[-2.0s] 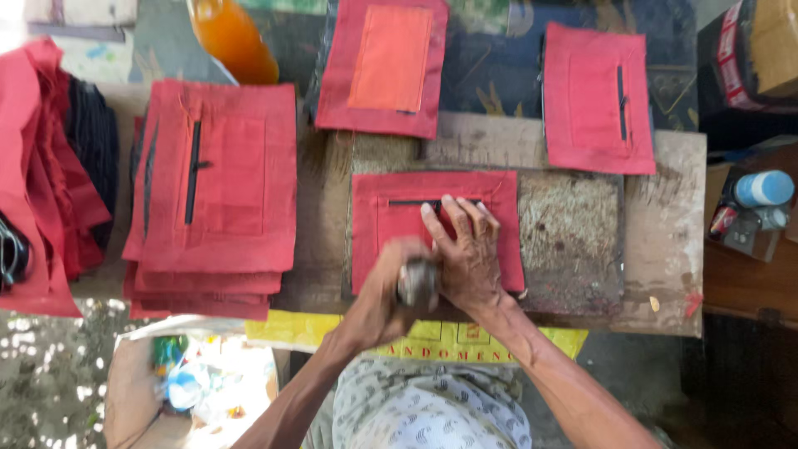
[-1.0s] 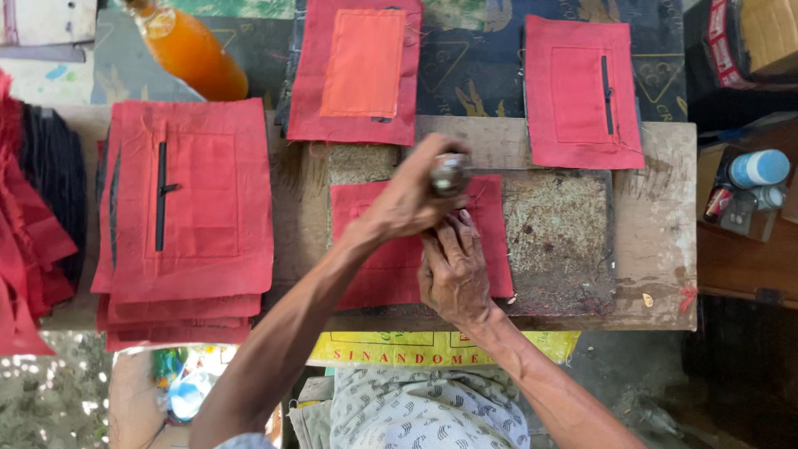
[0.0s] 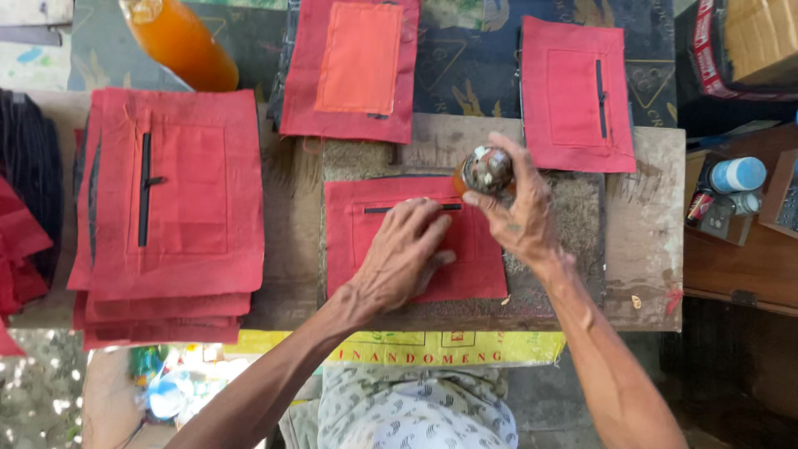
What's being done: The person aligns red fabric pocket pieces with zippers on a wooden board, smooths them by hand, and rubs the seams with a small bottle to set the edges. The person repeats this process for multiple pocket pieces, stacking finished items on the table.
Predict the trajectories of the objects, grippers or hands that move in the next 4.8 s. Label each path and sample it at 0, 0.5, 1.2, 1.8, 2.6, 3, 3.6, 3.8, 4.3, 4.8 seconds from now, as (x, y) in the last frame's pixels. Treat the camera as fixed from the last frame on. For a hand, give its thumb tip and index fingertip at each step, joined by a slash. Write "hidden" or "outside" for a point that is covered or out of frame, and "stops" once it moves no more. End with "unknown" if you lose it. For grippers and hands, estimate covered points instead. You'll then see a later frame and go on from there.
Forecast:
small bottle of amber liquid: (483, 172) (499, 220) (500, 188) (494, 182) (352, 189) (327, 197) (465, 128) (453, 141) stops
red zippered pocket piece: (414, 239) (414, 239) (414, 239) (414, 239) (414, 239) (414, 239) (414, 239) (414, 239) (407, 267) (620, 105)
left hand: (450, 259)/(450, 215) (444, 259)/(448, 224) (445, 263)/(452, 228) (434, 276)/(455, 238) (432, 268)/(456, 243) (435, 259)/(455, 226) (430, 277)/(448, 243) (428, 271)/(441, 243) (376, 255)/(388, 237) (383, 164)/(385, 112)
right hand: (463, 190)/(494, 138) (482, 238)/(514, 196) (487, 206)/(523, 162) (477, 191)/(513, 150) (357, 211)/(366, 158) (338, 217)/(340, 167) (443, 139)/(502, 63) (437, 155)/(499, 88) (430, 232)/(444, 200) (660, 143)/(693, 107)

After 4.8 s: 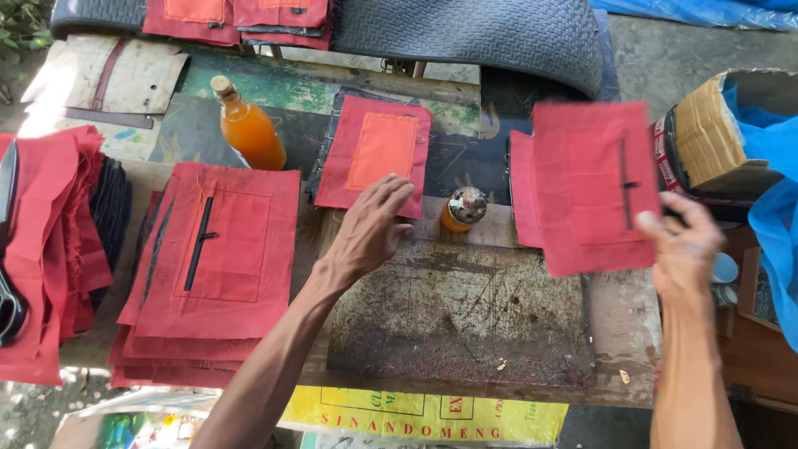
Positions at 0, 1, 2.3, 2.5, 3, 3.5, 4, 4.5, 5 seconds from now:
red zippered pocket piece: (596, 187) (565, 187) stops
red zippered pocket piece: (378, 152) (384, 139) (338, 25) (294, 45) (376, 322) (294, 339) (181, 424) (205, 416) (421, 350)
black stitched patchwork panel: hidden hidden hidden hidden (310, 326) (428, 320) (424, 315) (426, 261) (426, 261)
left hand: (406, 227)/(410, 186) (388, 162)/(381, 163) (335, 43)/(329, 33) (245, 6)/(240, 7) (429, 367)/(432, 358) (256, 326)/(238, 345) outside/(26, 421) (86, 438)/(78, 389) (348, 310)/(347, 315)
right hand: (633, 216)/(654, 189) (423, 222)/(436, 183) (409, 208)/(391, 162) (407, 209)/(389, 182) (488, 312)/(470, 293) (479, 328)/(502, 276) (476, 276)/(473, 246) (482, 269)/(485, 236) (508, 330)/(502, 289)

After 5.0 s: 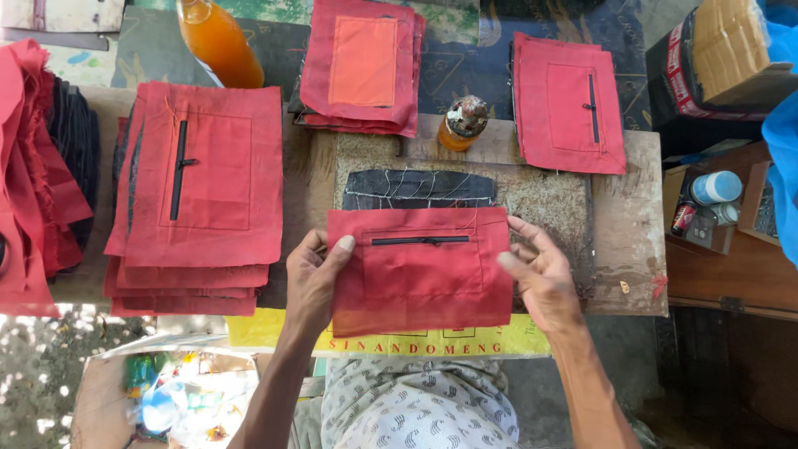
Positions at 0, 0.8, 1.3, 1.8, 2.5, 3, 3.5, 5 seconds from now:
red zippered pocket piece: (421, 269) (423, 250) (422, 247) (421, 250) (425, 254) (426, 252) (424, 258) (425, 229)
left hand: (346, 239)/(345, 245) (357, 214)/(341, 197) (349, 208)/(339, 200) (351, 213)/(335, 201) (361, 209)/(341, 189) (359, 217)/(345, 190) (353, 234)/(350, 205) (362, 188)/(345, 167)
right hand: (508, 253)/(502, 218) (498, 236)/(521, 199) (496, 235)/(516, 198) (512, 222)/(512, 200) (500, 222)/(517, 189) (496, 225)/(515, 186) (504, 242)/(520, 201) (494, 201)/(513, 164)

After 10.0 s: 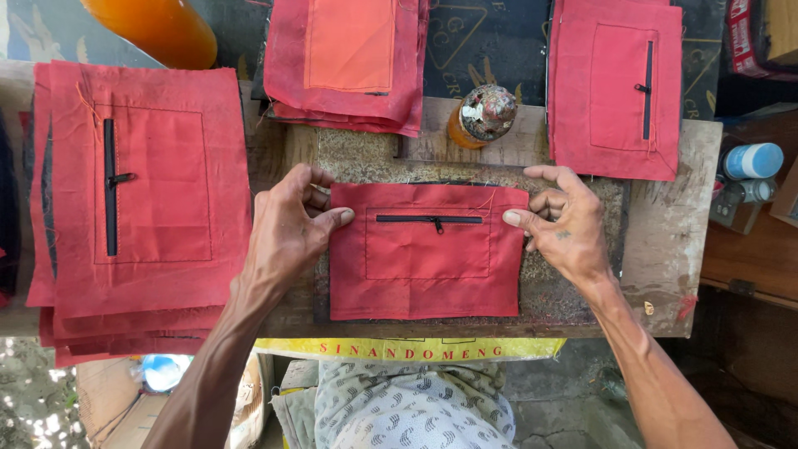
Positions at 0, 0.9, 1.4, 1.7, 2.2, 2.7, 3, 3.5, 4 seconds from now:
red zippered pocket piece: (426, 251) (421, 233) (419, 237) (420, 241) (419, 232) (418, 227) (419, 228) (427, 250) (427, 261)
left hand: (350, 212)/(329, 182) (343, 211)/(338, 183) (332, 233)/(338, 220) (336, 235)/(338, 227) (343, 209)/(317, 179) (343, 205)/(316, 178) (344, 204)/(315, 178) (344, 207)/(319, 179) (357, 247)/(369, 205)
right hand: (508, 215)/(527, 173) (504, 211)/(528, 173) (514, 212)/(524, 211) (527, 219)/(530, 220) (509, 207)/(536, 186) (502, 205)/(534, 183) (503, 207)/(534, 185) (504, 206)/(540, 195) (507, 228)/(484, 194)

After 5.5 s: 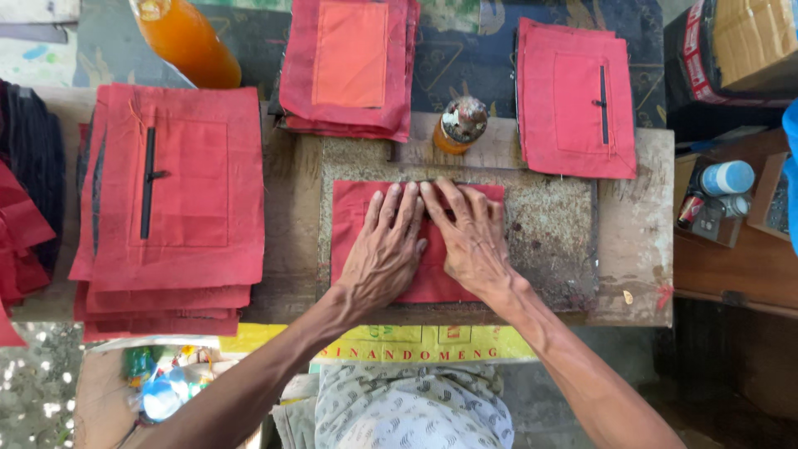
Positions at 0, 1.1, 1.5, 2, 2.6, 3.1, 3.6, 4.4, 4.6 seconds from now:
left hand: (422, 241)/(417, 194) (424, 236)/(392, 184) (349, 234)/(342, 210) (331, 305)/(334, 292) (341, 282)/(346, 283) (390, 321)/(404, 316) (417, 303)/(421, 295) (405, 306)/(407, 284) (414, 308)/(418, 297)
right hand: (455, 239)/(432, 185) (484, 233)/(458, 179) (558, 200)/(533, 158) (479, 281)/(469, 262) (424, 330)/(417, 305) (439, 293)/(434, 270) (441, 197)/(427, 189) (423, 295)/(417, 266) (428, 289)/(422, 264)

